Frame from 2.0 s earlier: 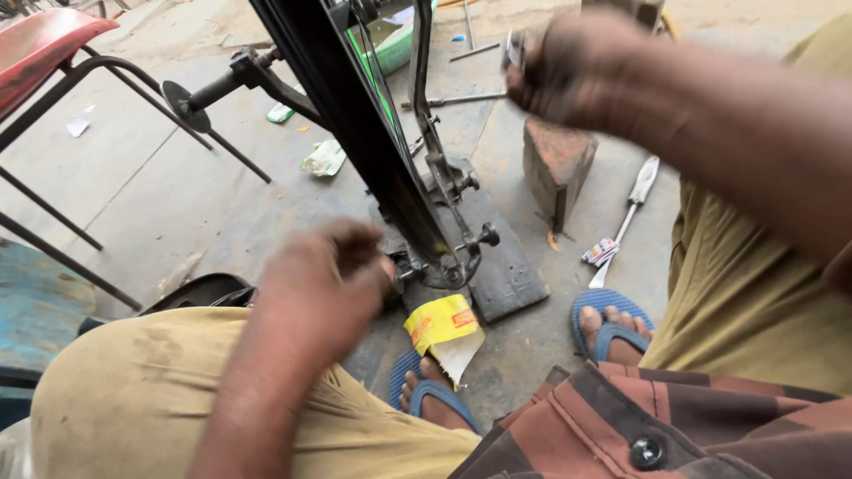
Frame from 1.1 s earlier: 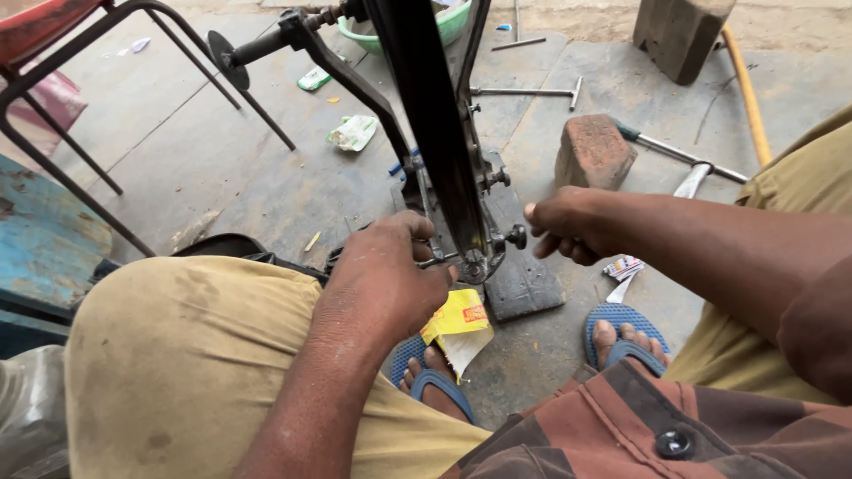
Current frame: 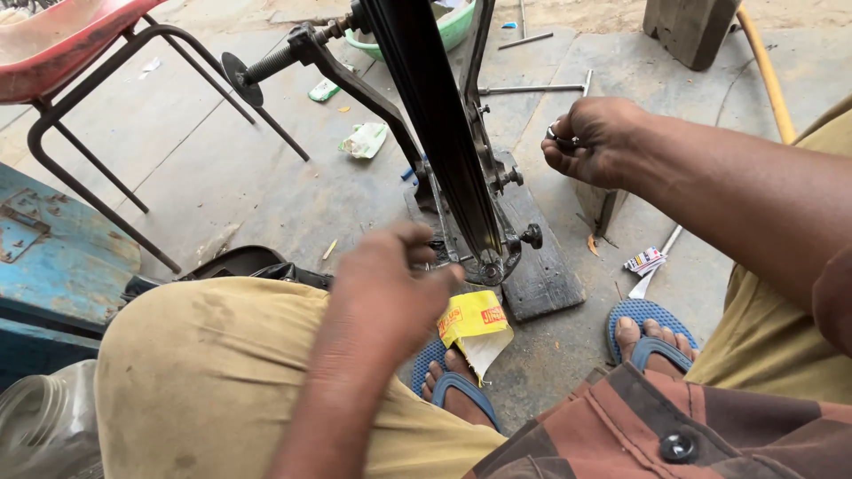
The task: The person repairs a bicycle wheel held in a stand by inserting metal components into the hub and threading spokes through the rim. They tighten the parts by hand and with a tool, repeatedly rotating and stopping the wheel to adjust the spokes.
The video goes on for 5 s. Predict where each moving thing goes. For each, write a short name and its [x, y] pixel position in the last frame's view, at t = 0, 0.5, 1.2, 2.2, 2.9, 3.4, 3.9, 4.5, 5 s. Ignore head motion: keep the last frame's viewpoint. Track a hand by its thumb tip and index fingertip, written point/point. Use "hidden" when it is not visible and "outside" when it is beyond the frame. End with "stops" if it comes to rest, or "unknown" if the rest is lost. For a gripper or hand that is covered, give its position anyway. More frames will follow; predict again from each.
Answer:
left hand: [460, 266]/[426, 232] [494, 287]/[451, 246] [329, 109]/[326, 104] [488, 289]/[448, 234] [491, 290]/[453, 235] [489, 292]/[458, 237] [488, 290]/[458, 236] [485, 238]/[477, 211] [408, 173]/[416, 163]

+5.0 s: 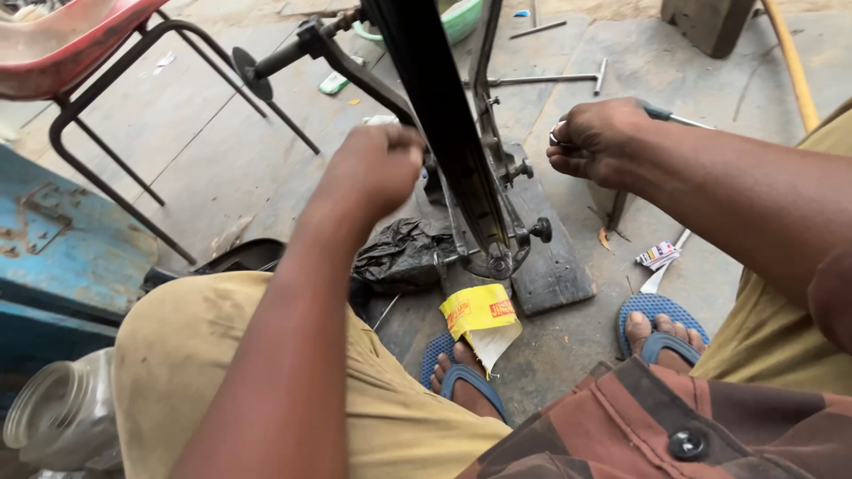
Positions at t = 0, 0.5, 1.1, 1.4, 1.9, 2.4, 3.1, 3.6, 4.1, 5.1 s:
black bicycle wheel: [445, 113] [404, 107] [395, 107] [402, 112] [417, 120] [434, 122] [445, 124] [430, 124] [409, 114] [423, 114]
round metal spoke wrench: [558, 134] [534, 140] [484, 202] hidden hidden hidden hidden hidden [426, 212] hidden
left hand: [412, 165]/[421, 155] [452, 134]/[453, 138] [448, 145]/[446, 148] [450, 150]/[444, 150] [446, 150]/[446, 160] [471, 200]/[478, 192] [495, 213]/[479, 203] [487, 201]/[473, 208] [423, 197]/[430, 187] [465, 196]/[483, 188]
right hand: [553, 126]/[550, 132] [540, 131]/[528, 133] [487, 191]/[482, 190] [476, 200]/[468, 203] [476, 193]/[472, 200] [476, 196]/[472, 199] [494, 214]/[488, 202] [483, 209]/[494, 214] [483, 227]/[481, 227] [479, 226]/[487, 228]

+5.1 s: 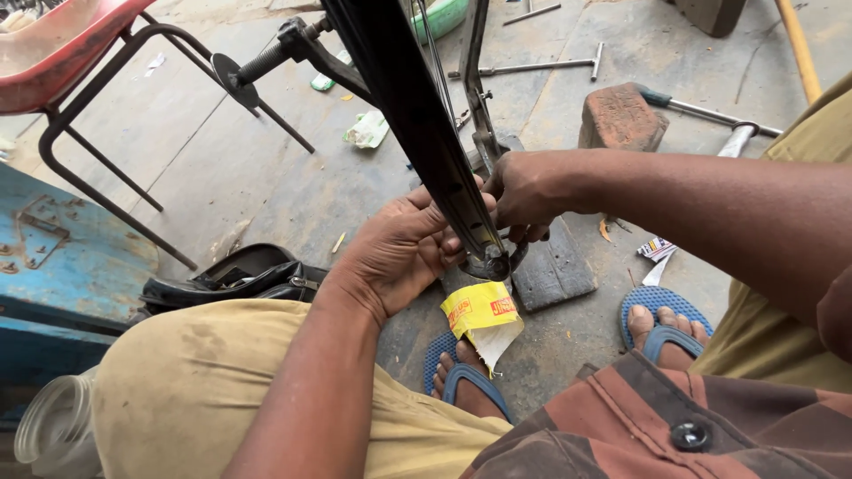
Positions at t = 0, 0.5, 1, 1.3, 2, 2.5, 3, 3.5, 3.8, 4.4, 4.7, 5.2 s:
black bicycle wheel: [413, 113] [421, 118] [425, 118] [420, 113] [443, 119] [433, 124] [440, 122] [434, 120] [429, 123] [422, 107] [426, 115] [426, 115]
round metal spoke wrench: hidden hidden hidden hidden hidden hidden hidden [402, 162] hidden hidden hidden [484, 348]
left hand: [460, 198]/[480, 187] [479, 202]/[461, 204] [467, 201]/[474, 189] [465, 186]/[472, 190] [441, 188]/[433, 182] [468, 201]/[474, 190] [486, 171]/[474, 191] [395, 161]/[401, 161] outside/[167, 3] [435, 162]/[427, 174] [459, 286]/[447, 286] [487, 356]/[487, 312]
right hand: [477, 225]/[486, 226] [479, 217]/[478, 220] [478, 227]/[482, 224] [475, 226]/[485, 223] [479, 215]/[475, 210] [476, 220]/[478, 213] [483, 214]/[486, 215] [494, 157]/[500, 154] [497, 132]/[503, 134] [498, 125]/[505, 128] [495, 128]/[503, 130] [534, 319]/[537, 299]

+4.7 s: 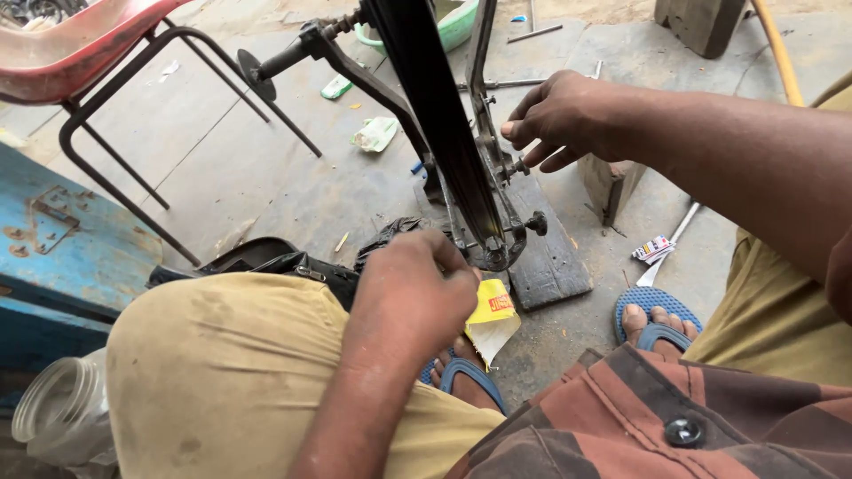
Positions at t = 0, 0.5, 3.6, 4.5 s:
black bicycle wheel: [434, 112] [434, 112] [451, 114] [423, 114]
round metal spoke wrench: hidden [489, 334] hidden [501, 187]
left hand: [466, 274]/[454, 274] [492, 339]/[492, 300] [420, 64]/[409, 92] [439, 143]/[451, 146]
right hand: [503, 130]/[510, 133] [537, 305]/[540, 290] outside [506, 181]/[496, 172]

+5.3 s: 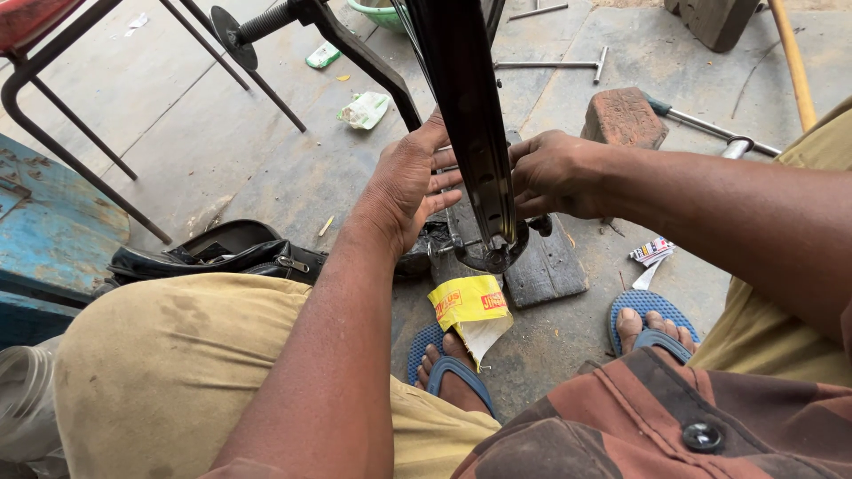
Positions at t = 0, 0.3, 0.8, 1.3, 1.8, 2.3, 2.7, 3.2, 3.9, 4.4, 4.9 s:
black bicycle wheel: [470, 109] [469, 110] [453, 94] [442, 83] [438, 83] [433, 91] [444, 87] [433, 82] [439, 94] [452, 93] [445, 90]
round metal spoke wrench: hidden hidden hidden hidden [487, 184] [494, 193] [500, 200] hidden hidden hidden hidden
left hand: [442, 103]/[454, 134] [440, 102]/[459, 133] [486, 191]/[487, 184] [480, 188]/[487, 183] [480, 202]/[498, 171] [461, 164]/[460, 167] [480, 193]/[484, 184] [480, 199]/[483, 188] [501, 193]/[492, 196] [454, 157]/[439, 158] [483, 186]/[492, 175]
right hand: [497, 188]/[490, 176] [494, 186]/[489, 177] [493, 195]/[477, 182] [493, 192]/[486, 177] [500, 138]/[498, 143] [500, 179]/[493, 174] [488, 206]/[487, 215] [483, 211]/[483, 214] [490, 211]/[489, 216] [490, 211]/[480, 203] [482, 215]/[494, 214]

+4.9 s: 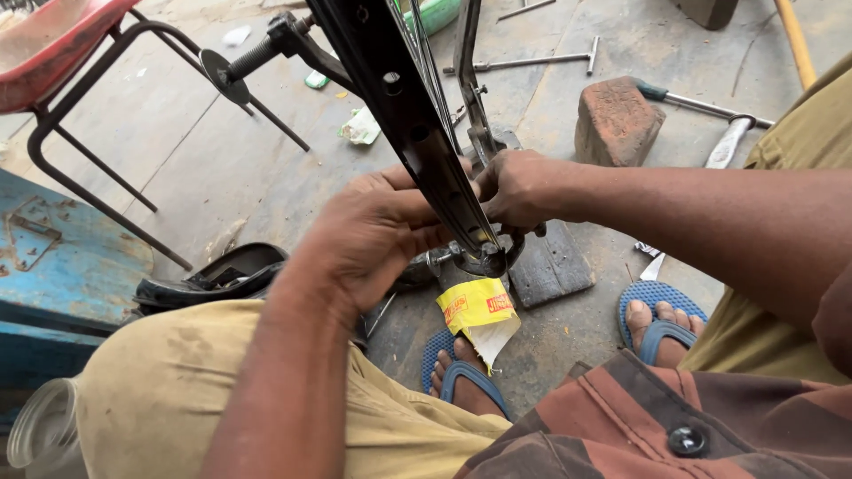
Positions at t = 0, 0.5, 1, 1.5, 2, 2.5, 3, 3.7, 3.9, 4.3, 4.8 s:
black bicycle wheel: [407, 109] [396, 98] [416, 121] [400, 118] [413, 118] [419, 122] [413, 115] [422, 114] stops
round metal spoke wrench: hidden hidden hidden hidden [476, 173] [338, 155] hidden hidden hidden hidden hidden
left hand: [453, 196]/[463, 184] [466, 165]/[463, 186] [420, 186]/[417, 172] [443, 185]/[454, 178] [465, 157]/[457, 173] [331, 155]/[346, 148] outside/[231, 28] [476, 283]/[449, 277] [459, 283]/[428, 291] [419, 272]/[393, 285] [468, 294]/[468, 314]
right hand: [468, 221]/[482, 218] [474, 221]/[487, 220] [462, 191]/[458, 191] [463, 216]/[467, 207] [466, 215]/[465, 208] [484, 146]/[490, 148] [496, 80]/[507, 82] [506, 72]/[513, 73] [506, 72]/[512, 73] [504, 79]/[510, 77] [576, 242]/[575, 225]

